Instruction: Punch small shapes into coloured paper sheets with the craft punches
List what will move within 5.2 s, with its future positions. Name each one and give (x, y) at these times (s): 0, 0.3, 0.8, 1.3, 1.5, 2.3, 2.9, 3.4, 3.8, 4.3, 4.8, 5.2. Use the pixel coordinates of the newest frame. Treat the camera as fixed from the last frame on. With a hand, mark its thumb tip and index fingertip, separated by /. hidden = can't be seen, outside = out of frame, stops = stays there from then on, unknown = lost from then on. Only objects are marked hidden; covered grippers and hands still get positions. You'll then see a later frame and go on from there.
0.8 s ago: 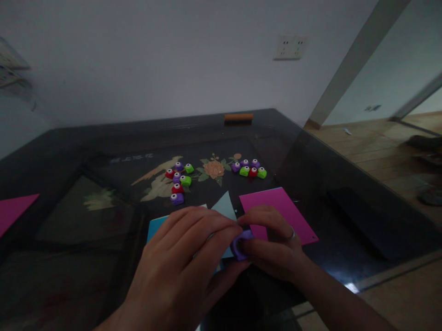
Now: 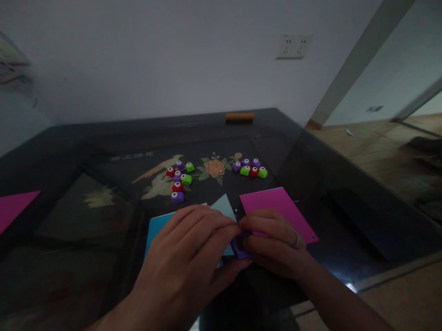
purple craft punch: (241, 246) (241, 245) (242, 247) (237, 248) (235, 244) (241, 244) (252, 241) (256, 228) (247, 216) (246, 215) (246, 219) (252, 234)
pale blue paper sheet: (218, 216) (217, 214) (213, 210) (208, 209) (211, 212) (224, 235) (227, 240) (208, 246) (193, 274) (190, 276) (191, 274) (191, 268)
left hand: (244, 249)/(245, 236) (241, 252)/(247, 239) (242, 251)/(247, 240) (244, 252)/(241, 240) (247, 252)/(243, 240) (247, 253)/(239, 237) (217, 254)/(229, 237) (203, 224)/(212, 213) (201, 217)/(210, 209) (202, 218)/(213, 214) (203, 219)/(213, 212) (204, 221)/(215, 215)
right hand: (248, 251)/(241, 246) (248, 250)/(245, 248) (246, 250)/(242, 249) (255, 256)/(242, 252) (251, 253)/(239, 248) (245, 258)/(242, 246) (251, 249)/(255, 244) (251, 237)/(260, 220) (242, 228)/(249, 207) (241, 227)/(246, 205) (244, 232)/(251, 215) (253, 241)/(250, 247)

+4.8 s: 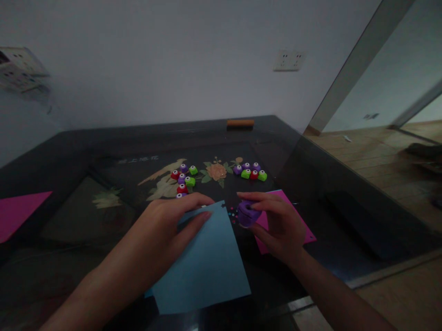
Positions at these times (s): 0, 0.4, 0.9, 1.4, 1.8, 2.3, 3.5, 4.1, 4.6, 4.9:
purple craft punch: (248, 213) (253, 226) (257, 198) (259, 173) (263, 174) (279, 169) (248, 179) hidden hidden hidden
pale blue paper sheet: (200, 259) (201, 253) (181, 254) (177, 246) (178, 253) (179, 251) (181, 246) (181, 251) (234, 192) (242, 199)
left hand: (210, 212)/(219, 207) (211, 214)/(220, 210) (198, 214)/(202, 215) (200, 215)/(201, 220) (204, 219)/(210, 219) (204, 214)/(212, 213) (202, 209)/(211, 202) (195, 211)/(195, 197) (192, 195)/(192, 196) (199, 191)/(196, 195)
right hand: (246, 225)/(253, 208) (254, 232)/(252, 233) (249, 211)/(259, 190) (261, 177)/(258, 168) (264, 178)/(266, 167) (284, 166)/(279, 167) (241, 178)/(240, 177) (221, 212)/(225, 218) (289, 186)/(290, 194) (303, 192)/(289, 193)

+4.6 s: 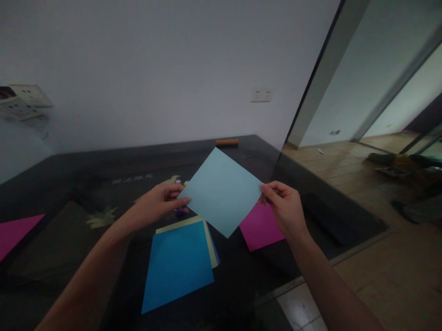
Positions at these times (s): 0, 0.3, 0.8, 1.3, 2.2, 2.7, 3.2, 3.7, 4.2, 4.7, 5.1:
pale blue paper sheet: (222, 192) (227, 198) (235, 208) (267, 214) (262, 221) (264, 221) (259, 222) stops
bright blue paper sheet: (180, 263) (180, 263) (180, 263) (180, 263) (180, 263) (180, 263) (180, 263) (180, 263) (180, 263) (180, 263) (171, 253)
left hand: (191, 199)/(191, 201) (196, 196)/(194, 201) (208, 199)/(205, 200) (240, 196)/(241, 202) (236, 206)/(237, 203) (238, 207)/(239, 204) (243, 201)/(243, 199) (169, 210)/(171, 209) (161, 228)/(165, 225) (162, 244)/(162, 232) (163, 242)/(164, 234)
right hand: (260, 186)/(261, 193) (269, 190)/(262, 193) (270, 207)/(266, 200) (294, 219)/(290, 212) (290, 226)/(285, 222) (291, 224)/(294, 225) (301, 218)/(305, 223) (250, 205)/(256, 210) (203, 215)/(207, 214) (203, 224)/(201, 218) (201, 232)/(201, 220)

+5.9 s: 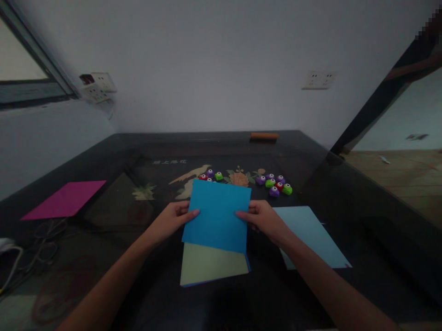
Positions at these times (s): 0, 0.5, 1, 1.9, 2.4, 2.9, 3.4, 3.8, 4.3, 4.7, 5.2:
bright blue paper sheet: (218, 216) (221, 210) (227, 209) (271, 180) (275, 177) (282, 172) (275, 175) (282, 171) (274, 176) stops
purple craft punch: hidden hidden hidden (205, 201) (198, 200) (206, 192) (233, 201) (254, 208) (251, 212) stops
left hand: (201, 210)/(203, 212) (205, 212)/(205, 216) (205, 210)/(206, 220) (213, 202)/(206, 198) (204, 203)/(198, 201) (213, 197)/(209, 187) (241, 203)/(236, 195) (264, 209)/(258, 203) (258, 211)/(256, 206) (256, 209)/(256, 206) (258, 212)/(255, 207)
right hand: (233, 214)/(238, 218) (235, 218)/(246, 223) (243, 213)/(251, 216) (279, 197)/(283, 196) (279, 195)/(283, 196) (284, 191)/(287, 193) (278, 197)/(281, 192) (281, 195)/(281, 194) (275, 198)/(281, 200) (275, 199)/(278, 198) (272, 200)/(274, 197)

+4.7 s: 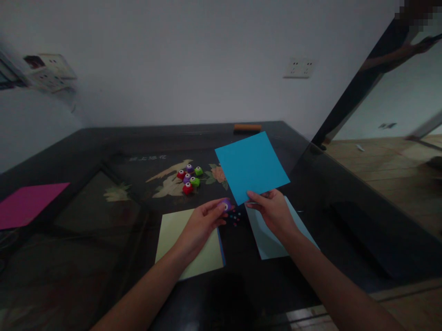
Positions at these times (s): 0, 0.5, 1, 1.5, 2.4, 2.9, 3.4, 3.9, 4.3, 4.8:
bright blue paper sheet: (252, 168) (250, 167) (251, 166) (248, 165) (241, 182) (243, 188) (242, 186) stops
left hand: (227, 204)/(230, 201) (229, 207)/(229, 202) (231, 210)/(231, 203) stops
right hand: (247, 193)/(252, 192) (244, 194)/(248, 191) (244, 195)/(248, 191) (242, 197)/(246, 195) (237, 199)/(240, 206) (236, 201)/(240, 206) stops

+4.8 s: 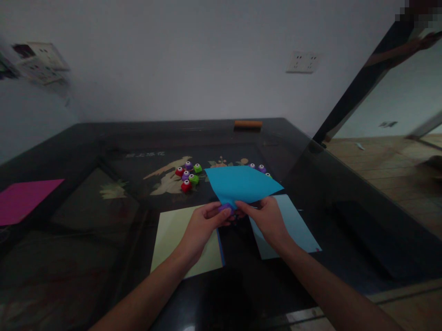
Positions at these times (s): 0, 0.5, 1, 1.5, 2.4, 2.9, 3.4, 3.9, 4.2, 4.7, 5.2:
bright blue paper sheet: (242, 183) (242, 183) (242, 183) (242, 185) (246, 188) (250, 183) (254, 182) (258, 174) (258, 175) (258, 174) (264, 173)
left hand: (234, 209)/(234, 207) (234, 209)/(235, 206) (232, 209)/(233, 205) (232, 209)/(233, 205) (234, 207)/(233, 203) (237, 209)/(233, 203) (237, 212)/(231, 198) (237, 224)/(235, 199) (228, 223)/(237, 203) (223, 220)/(238, 200) (228, 213)/(228, 200)
right hand: (234, 202)/(237, 207) (235, 202)/(237, 208) (234, 202)/(237, 209) (233, 203)/(236, 209) (237, 198)/(239, 205) (240, 195)/(242, 204) (245, 192)/(246, 198) (252, 188)/(253, 193) (253, 188)/(254, 193) (253, 188)/(255, 194) (258, 185)/(260, 193)

